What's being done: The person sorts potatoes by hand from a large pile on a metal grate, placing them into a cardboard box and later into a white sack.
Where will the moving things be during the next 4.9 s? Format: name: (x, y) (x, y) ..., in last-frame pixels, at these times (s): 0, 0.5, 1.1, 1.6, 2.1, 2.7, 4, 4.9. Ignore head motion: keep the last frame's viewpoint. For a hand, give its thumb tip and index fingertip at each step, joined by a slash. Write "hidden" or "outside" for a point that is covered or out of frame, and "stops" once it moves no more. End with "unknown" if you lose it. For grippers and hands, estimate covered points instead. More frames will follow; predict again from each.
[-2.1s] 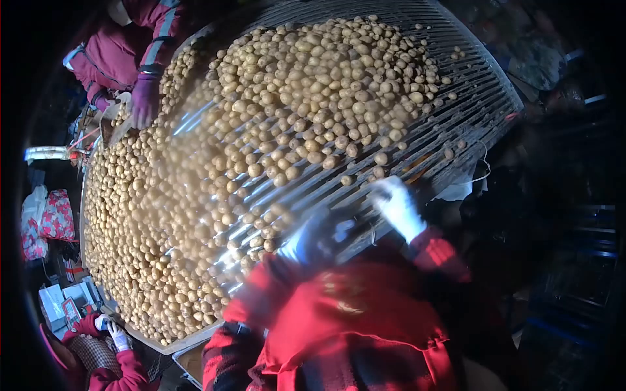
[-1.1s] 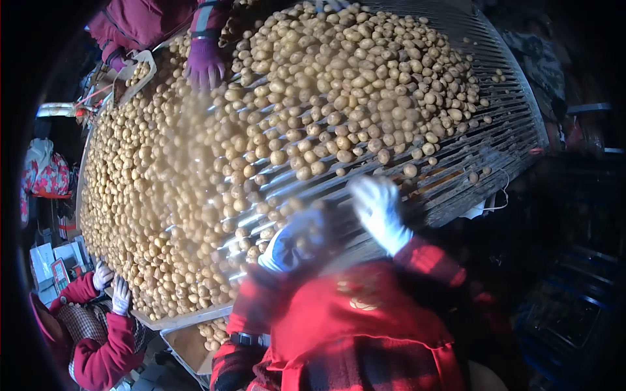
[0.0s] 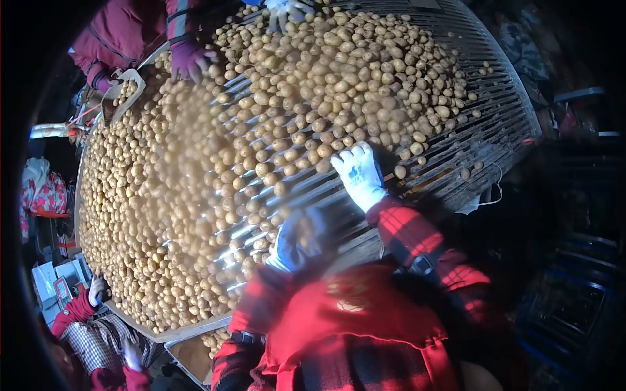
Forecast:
handful of small potatoes: (305, 233) (310, 229) (311, 234) (315, 237) (295, 249) (254, 265) (250, 242) (253, 235)
left hand: (296, 214)/(310, 211) (297, 212)/(308, 211) (301, 212)/(315, 214) (303, 219)/(317, 214) (280, 231)/(295, 226) (237, 249)/(246, 241) (238, 229)/(251, 216) (239, 225)/(246, 213)
right hand: (342, 165)/(337, 158) (417, 170)/(416, 153) (362, 197)/(363, 186) (391, 145)/(401, 122) (314, 151)/(315, 123) (245, 160)/(240, 136) (274, 114)/(277, 113) (269, 211)/(257, 195)

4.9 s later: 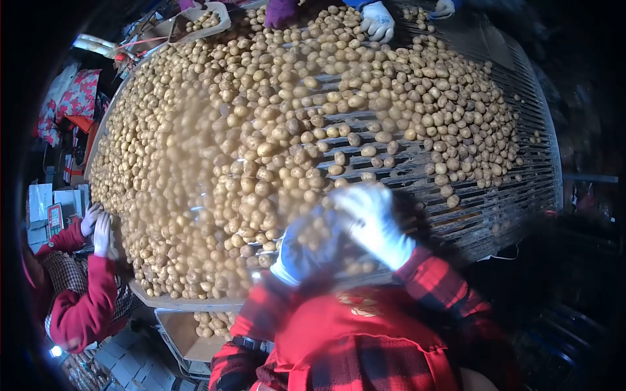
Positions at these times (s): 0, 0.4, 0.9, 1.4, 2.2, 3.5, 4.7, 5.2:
handful of small potatoes: (314, 233) (309, 237) (317, 238) (296, 244) (279, 290) (220, 375) hidden hidden
left hand: (301, 219)/(314, 209) (297, 222)/(310, 212) (306, 224)/(322, 217) (282, 231)/(295, 221) (261, 282)/(276, 265) (199, 367)/(201, 357) outside/(282, 390) (248, 324)/(243, 310)
right hand: (344, 216)/(339, 197) (381, 164)/(375, 161) (338, 224)/(332, 209) (379, 232)/(375, 218) (369, 180)/(362, 165) (223, 363)/(209, 350) (243, 358)/(235, 354) (377, 254)/(392, 220)

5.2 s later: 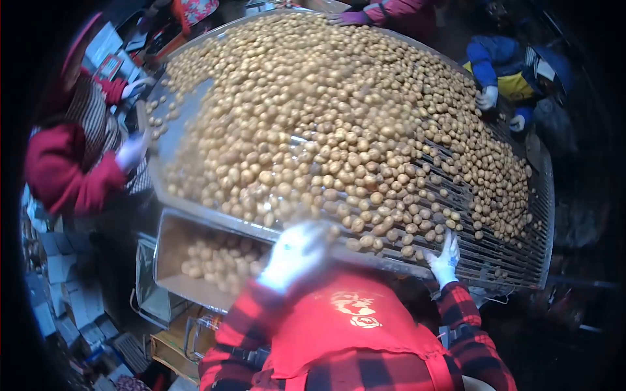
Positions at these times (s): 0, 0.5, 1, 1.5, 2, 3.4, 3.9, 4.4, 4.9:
small brown potato: hidden hidden hidden hidden hidden hidden (370, 75) (325, 134) (266, 235)
left hand: (323, 250)/(327, 234) (367, 189)/(375, 179) (287, 185)/(279, 162) (282, 129)/(286, 103) (273, 91)/(261, 75) (292, 196)/(292, 177) (290, 196)/(289, 175) (300, 162)/(305, 155) (254, 220)/(265, 214)
right hand: (420, 252)/(445, 226) (377, 184)/(402, 155) (349, 192)/(353, 154) (306, 127)/(291, 108) (292, 76)/(288, 56) (398, 173)/(409, 157) (360, 87)/(361, 85) (331, 137)/(325, 125) (298, 197)/(283, 188)

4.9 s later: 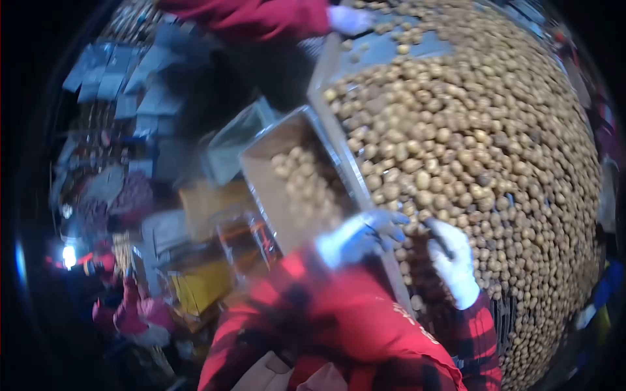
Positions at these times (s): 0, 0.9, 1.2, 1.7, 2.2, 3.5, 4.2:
left hand: (382, 217)/(395, 218) (287, 223)/(290, 224) (405, 217)/(415, 205) (410, 221)/(417, 207) (404, 217)/(414, 202) (491, 281)/(499, 275) (497, 283)/(503, 277)
right hand: (434, 244)/(432, 223) (448, 305)/(466, 295) (442, 335)/(475, 334) (474, 220)/(502, 209) (440, 313)/(465, 320) (554, 320)/(561, 321) (528, 293)/(544, 291)

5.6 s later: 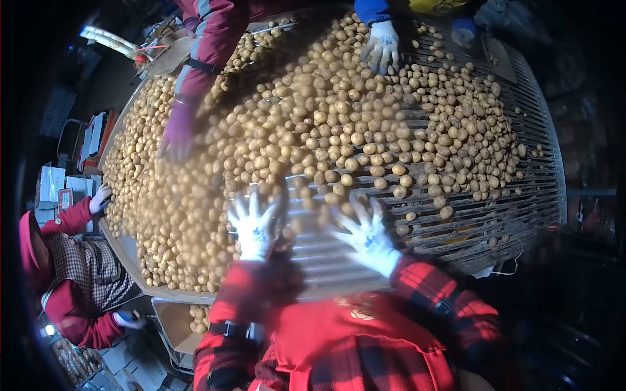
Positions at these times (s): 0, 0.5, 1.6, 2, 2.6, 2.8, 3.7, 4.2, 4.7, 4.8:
small brown potato: hidden hidden hidden hidden hidden hidden (406, 210) (406, 210) (406, 210) (387, 210)
left hand: (274, 217)/(277, 195) (253, 256)/(245, 237) (275, 277)/(267, 263) (275, 276)/(270, 258) (361, 253)/(365, 243) (352, 246)/(364, 245) (344, 254)/(355, 246) (344, 247)/(358, 244) (337, 256)/(353, 254) (332, 252)/(350, 250)
right hand: (342, 248)/(333, 221) (382, 203)/(390, 175) (401, 198)/(407, 171) (463, 140)/(481, 124) (391, 193)/(387, 192) (369, 226)/(363, 215) (402, 238)/(394, 224) (382, 248)/(379, 233) (362, 252)/(361, 238) (384, 232)/(387, 211)

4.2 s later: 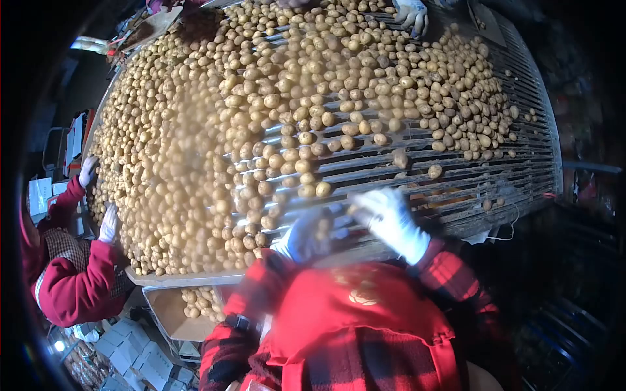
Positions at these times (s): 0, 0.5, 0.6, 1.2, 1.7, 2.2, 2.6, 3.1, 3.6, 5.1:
handful of small potatoes: (325, 229) (319, 231) (313, 233) (306, 235) (300, 228) (307, 221) (301, 208) (300, 210) (292, 224) (304, 186)
small brown potato: (400, 160) (400, 160) (364, 165) hidden hidden hidden hidden hidden hidden hidden
left hand: (324, 212)/(339, 208) (317, 222)/(335, 219) (311, 218)/(331, 215) (305, 219)/(319, 220) (294, 208)/(314, 210) (299, 201)/(318, 202) (289, 186)/(310, 180) (287, 193)/(303, 191) (282, 206)/(298, 209) (290, 170)/(307, 162)
right hand: (364, 210)/(361, 194) (343, 216)/(340, 200) (366, 193)/(368, 170) (297, 145)/(292, 123) (358, 186)/(353, 158) (330, 116)/(329, 109) (310, 192)/(304, 180) (334, 167)/(328, 150) (310, 176)/(304, 155) (355, 133)/(354, 116)

